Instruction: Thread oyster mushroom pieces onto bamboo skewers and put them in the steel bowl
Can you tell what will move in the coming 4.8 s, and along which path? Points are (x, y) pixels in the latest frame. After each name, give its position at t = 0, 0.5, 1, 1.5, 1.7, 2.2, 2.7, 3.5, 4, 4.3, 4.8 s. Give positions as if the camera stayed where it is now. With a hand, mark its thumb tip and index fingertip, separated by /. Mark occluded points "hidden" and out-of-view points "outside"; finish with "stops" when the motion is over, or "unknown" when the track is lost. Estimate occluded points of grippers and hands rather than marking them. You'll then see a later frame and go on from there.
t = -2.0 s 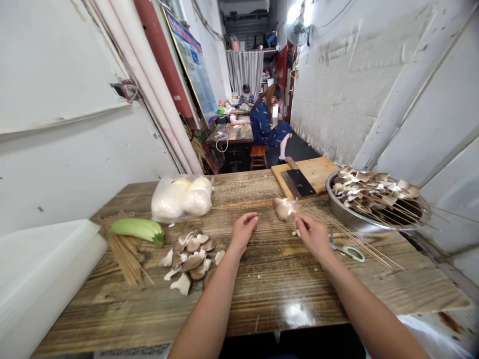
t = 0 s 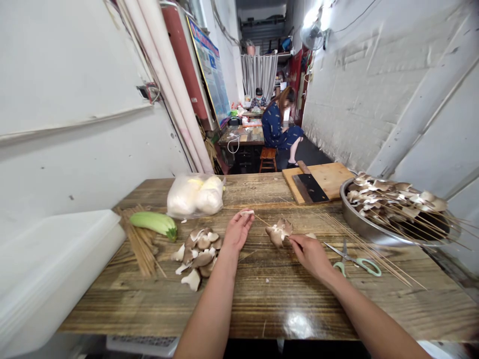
bamboo skewer with mushrooms: (279, 232) (280, 232) (277, 235) (278, 235) (278, 235) (277, 236) (278, 234) (278, 234) (279, 232) (278, 230) (289, 218)
small oyster mushroom piece: (248, 212) (248, 215) (251, 217) (246, 215) (247, 216) (254, 215) (251, 213) (256, 213) (270, 219) (271, 218) hidden
left hand: (249, 214)/(247, 210) (251, 218)/(248, 213) (250, 217)/(249, 211) (246, 215)/(242, 212) (247, 214)/(245, 212) (252, 217)/(251, 214) (250, 216)/(250, 213) (255, 218)/(253, 217) (268, 223)/(266, 223) (268, 222)/(267, 221) (264, 219)/(264, 218)
right hand: (292, 241)/(286, 242) (293, 241)/(286, 241) (291, 243)/(286, 248) (291, 242)/(286, 245) (291, 243)/(286, 247) (291, 244)/(284, 245) (291, 243)/(285, 244) (291, 242)/(285, 244) (291, 242)/(284, 244) (291, 241)/(283, 241) (301, 231)/(294, 228)

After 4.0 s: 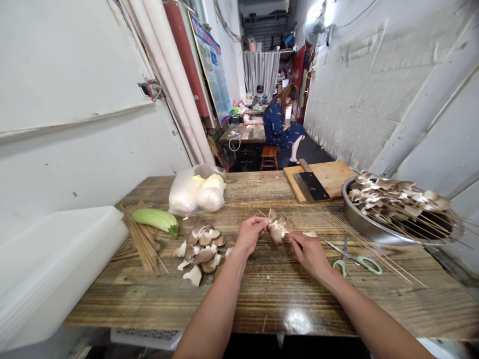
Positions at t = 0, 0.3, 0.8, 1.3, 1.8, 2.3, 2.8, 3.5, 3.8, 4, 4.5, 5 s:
bamboo skewer with mushrooms: (280, 229) (279, 228) (290, 215) (315, 201) (294, 212) (278, 228) stops
small oyster mushroom piece: (311, 234) (311, 234) (312, 234) (312, 234) (260, 208) (250, 210) (253, 213) (252, 212) (252, 212) (253, 212) (254, 213) (259, 214)
left hand: (269, 221)/(267, 221) (269, 220)/(268, 219) (265, 217)/(265, 216) (310, 239)/(310, 235) (260, 213)/(258, 211) (252, 211)/(252, 211) (256, 214)/(253, 212) (253, 212)/(254, 211) (253, 212)/(254, 211) (254, 212)/(254, 211) (256, 214)/(255, 213) (259, 216)/(259, 215)
right hand: (291, 240)/(285, 241) (291, 239)/(284, 239) (302, 229)/(295, 226) (326, 217)/(318, 212) (306, 228)/(300, 223) (292, 239)/(286, 237) stops

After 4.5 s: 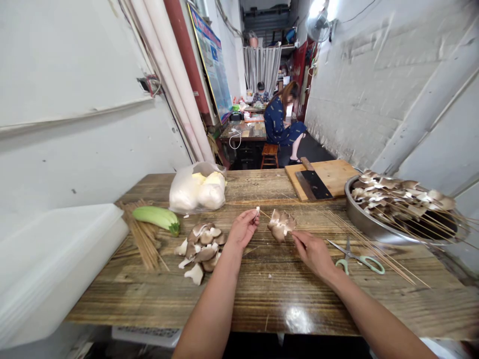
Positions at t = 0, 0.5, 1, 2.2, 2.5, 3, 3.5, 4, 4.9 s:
bamboo skewer with mushrooms: (281, 225) (282, 225) (292, 215) (287, 224) stops
torn oyster mushroom piece: hidden hidden hidden (232, 253) (230, 254) (247, 249) (271, 235) (268, 241) (254, 222)
left hand: (258, 212)/(257, 211) (261, 215)/(261, 214) (256, 211)/(254, 208) (172, 268)/(172, 262) (194, 278)/(195, 270) (246, 257)/(245, 241) (273, 234)/(271, 229) (271, 244)/(270, 243) (255, 225)/(254, 224)
right hand: (295, 238)/(288, 236) (296, 238)/(288, 235) (303, 227)/(296, 229) (276, 255)/(272, 253) (237, 259)/(230, 254) (254, 248)/(251, 252) (270, 235)/(270, 233) (270, 241)/(272, 245) (306, 240)/(304, 241)

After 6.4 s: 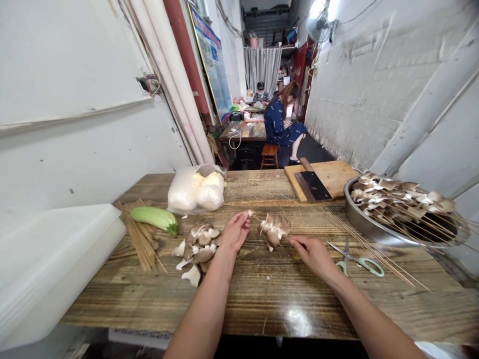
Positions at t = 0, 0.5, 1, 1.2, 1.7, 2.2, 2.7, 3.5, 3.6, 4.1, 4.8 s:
bamboo skewer with mushrooms: (275, 229) (275, 231) (276, 231) (275, 231) (275, 231) (275, 230) (274, 229) (286, 215) (285, 214) (275, 225) (271, 228)
torn oyster mushroom piece: (249, 214) (250, 219) (252, 214) (252, 214) (253, 214) (254, 215) (262, 221) hidden hidden hidden hidden
torn oyster mushroom piece: (270, 248) (270, 248) (270, 248) (270, 248) (270, 248) (270, 248) (270, 248) (269, 248) (271, 246) (245, 216) (244, 214)
left hand: (248, 214)/(246, 214) (249, 214)/(248, 214) (250, 216)/(247, 214) (250, 217)/(248, 215) (251, 216)/(249, 215) (253, 217)/(250, 216) (260, 221)/(258, 221) (268, 253)/(274, 241) (268, 249)/(274, 245) (247, 217)/(245, 214) (244, 216)/(243, 215)
right hand: (292, 241)/(287, 246) (291, 242)/(285, 247) (292, 241)/(286, 246) (293, 241)/(287, 248) (291, 241)/(286, 247) (292, 242)/(285, 245) (291, 242)/(284, 244) (302, 231)/(295, 232) (302, 231)/(295, 232) (293, 240)/(286, 239) (290, 243)/(282, 244)

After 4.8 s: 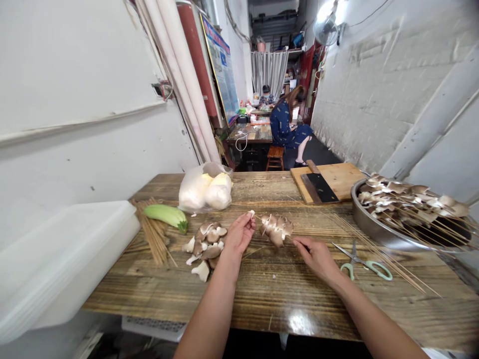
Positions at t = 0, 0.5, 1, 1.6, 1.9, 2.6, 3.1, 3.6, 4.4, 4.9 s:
bamboo skewer with mushrooms: (277, 228) (278, 228) (288, 214) (361, 176) (421, 177) hidden hidden hidden hidden hidden
pile of oyster mushrooms: (205, 248) (205, 248) (205, 248) (205, 248) (205, 248) (205, 248) (205, 248) (213, 243) (261, 221) (275, 225)
left hand: (251, 215)/(251, 215) (256, 216)/(255, 216) (246, 213)/(247, 214) (265, 226)/(261, 219) (269, 229)/(266, 223) (271, 231)/(271, 226) (230, 234)/(224, 221) (205, 234)/(202, 222) (263, 214)/(261, 206) (244, 227)/(237, 214)
right hand: (296, 243)/(289, 244) (297, 242)/(289, 244) (306, 233)/(298, 232) (396, 201)/(382, 201) (452, 191)/(442, 196) unknown

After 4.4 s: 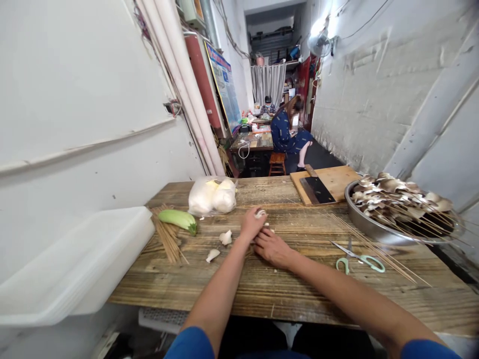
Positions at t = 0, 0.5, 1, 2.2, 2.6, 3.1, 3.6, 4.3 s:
pile of oyster mushrooms: (262, 221) (275, 224) stops
left hand: (264, 215)/(262, 207) (247, 227)/(241, 215) (225, 246)/(227, 234) (278, 216)/(276, 211) (285, 224)/(289, 219) (295, 230)/(295, 221) (288, 225)/(286, 221) (298, 232)/(297, 230)
right hand: (256, 251)/(254, 249) (292, 238)/(288, 235) (295, 234)/(290, 229) (307, 223)/(305, 227) (296, 242)/(291, 229) (303, 224)/(300, 226) (292, 240)/(292, 225) (297, 228)/(300, 235)

